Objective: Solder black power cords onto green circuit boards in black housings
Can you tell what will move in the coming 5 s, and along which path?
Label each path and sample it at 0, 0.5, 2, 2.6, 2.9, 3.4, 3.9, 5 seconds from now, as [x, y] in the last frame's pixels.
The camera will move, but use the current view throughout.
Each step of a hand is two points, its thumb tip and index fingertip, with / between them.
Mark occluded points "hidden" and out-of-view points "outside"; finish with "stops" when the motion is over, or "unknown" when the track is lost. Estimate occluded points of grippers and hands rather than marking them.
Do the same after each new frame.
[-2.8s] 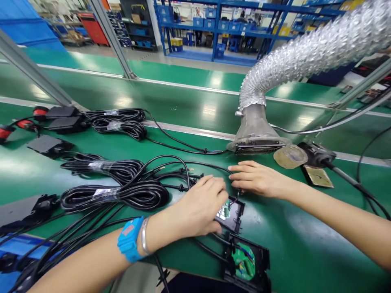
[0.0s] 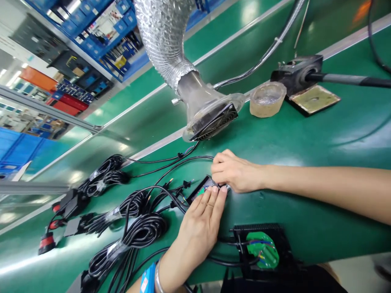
black housing with green circuit board: [206, 190] [210, 200] [208, 197] stops
black housing with green circuit board: [263, 251] [263, 251] [259, 251] [233, 238] [232, 235] [234, 234] [226, 237] [226, 237]
left hand: [214, 211]/[226, 189] [213, 213]/[201, 179] outside/[252, 235] [248, 255]/[225, 228] [248, 254]/[235, 231] [249, 255]/[239, 231] [246, 256]/[241, 233] [240, 266]/[238, 233]
right hand: [219, 180]/[223, 184] [224, 187]/[217, 178] [257, 213]/[239, 214] [246, 227]/[238, 227] [244, 230]/[246, 226] [243, 215]/[242, 218] [242, 222]/[242, 225] [243, 219]/[235, 217]

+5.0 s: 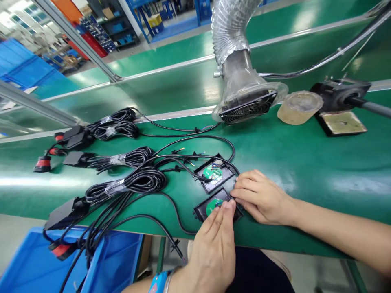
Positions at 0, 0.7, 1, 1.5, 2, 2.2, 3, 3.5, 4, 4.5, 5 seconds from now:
black housing with green circuit board: [217, 210] [213, 202] [210, 211] [193, 227] [200, 214] [204, 212] [202, 206] [201, 206] [203, 203] [202, 198] [200, 197]
left hand: [222, 234]/[232, 207] [229, 230]/[234, 208] [199, 235]/[199, 213] [198, 224]/[196, 232] [212, 223]/[202, 216] [206, 221]/[200, 218] [194, 219]/[198, 213] [193, 206]/[198, 205] [188, 213]/[194, 208] [188, 209]/[194, 203] [187, 208]/[194, 202]
right hand: [239, 199]/[231, 196] [240, 190]/[231, 196] [241, 193]/[240, 197] [211, 220]/[214, 220] [207, 214]/[212, 216] [207, 213]/[213, 219] [205, 213]/[207, 213] [202, 209]/[205, 207] [203, 209]/[200, 205] stops

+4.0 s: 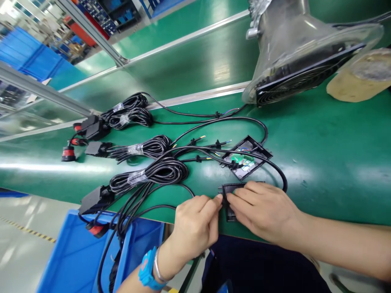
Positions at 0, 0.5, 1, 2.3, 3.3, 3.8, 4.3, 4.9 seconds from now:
black housing with green circuit board: [246, 158] [246, 158] [246, 158] [246, 158] [246, 158] [246, 158] [243, 161] [237, 168]
black housing with green circuit board: [242, 201] [243, 197] [242, 196] [243, 202] [254, 200] [256, 197] [256, 218] [256, 218]
left hand: [216, 207]/[222, 202] [215, 203]/[221, 197] [214, 202]/[222, 196] [220, 211]/[225, 217] [233, 212]/[236, 208] [233, 212]/[233, 213] [242, 171]/[235, 155] [227, 177]/[228, 170]
right hand: [234, 204]/[228, 199] [235, 203]/[228, 196] [235, 205]/[228, 197] [229, 210]/[240, 206] [247, 221]/[241, 199] [237, 250]/[237, 206] [259, 160]/[243, 150] [235, 187]/[238, 162]

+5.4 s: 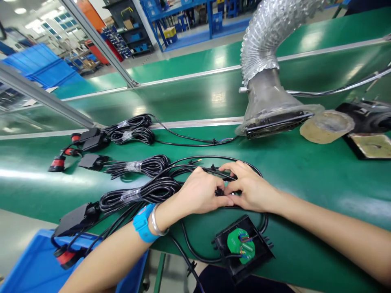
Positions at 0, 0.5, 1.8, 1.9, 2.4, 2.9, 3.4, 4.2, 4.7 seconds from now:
left hand: [234, 203]/[223, 196] [220, 196]/[220, 191] [209, 187]/[210, 194] [208, 187]/[209, 193] [210, 188]/[210, 194] [212, 190]/[213, 193] [224, 196]/[221, 194] [207, 188]/[208, 191] [209, 188]/[211, 188]
right hand: [224, 199]/[226, 197] [225, 195]/[228, 193] [223, 190]/[222, 187] [223, 190]/[223, 188] [221, 190]/[224, 190] [222, 192]/[224, 189] [224, 192]/[225, 192] [225, 191]/[225, 189] [222, 190]/[223, 192]

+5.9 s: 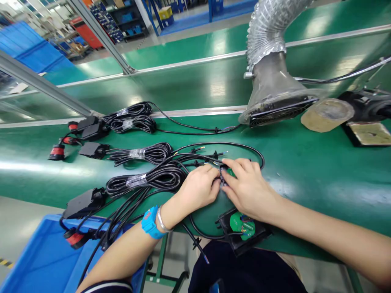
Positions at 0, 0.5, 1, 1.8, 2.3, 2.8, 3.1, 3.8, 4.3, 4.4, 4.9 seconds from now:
black housing with green circuit board: [232, 175] [235, 177] [235, 174] [234, 176] [235, 171] [236, 174] [236, 174] [237, 172] [239, 172] stops
black housing with green circuit board: [244, 227] [244, 227] [244, 227] [244, 227] [244, 227] [244, 227] [244, 227] [244, 227] [244, 227] [248, 216] [246, 215]
left hand: [217, 179]/[219, 178] [219, 180]/[217, 180] [221, 180]/[222, 178] [221, 180]/[220, 181] [218, 182]/[219, 183] [222, 183]/[221, 180] [222, 181]/[222, 181] [222, 183]/[218, 187] [223, 209]/[223, 198] [232, 242]/[229, 231] [226, 229]/[226, 234]
right hand: [226, 184]/[223, 173] [232, 189]/[231, 170] [231, 194]/[235, 179] [231, 190]/[231, 174] [223, 202]/[224, 173] [248, 173]/[242, 172] [243, 176]/[239, 170] [219, 204]/[227, 183] [236, 206]/[229, 185] [246, 233]/[233, 214] [249, 250]/[235, 221]

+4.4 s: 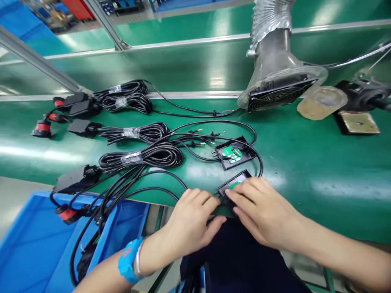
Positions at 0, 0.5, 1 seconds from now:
left hand: [223, 214]/[220, 205] [218, 204]/[217, 209] [219, 199]/[220, 200]
right hand: [236, 205]/[225, 190] [237, 220]/[226, 196] [254, 201]/[252, 186]

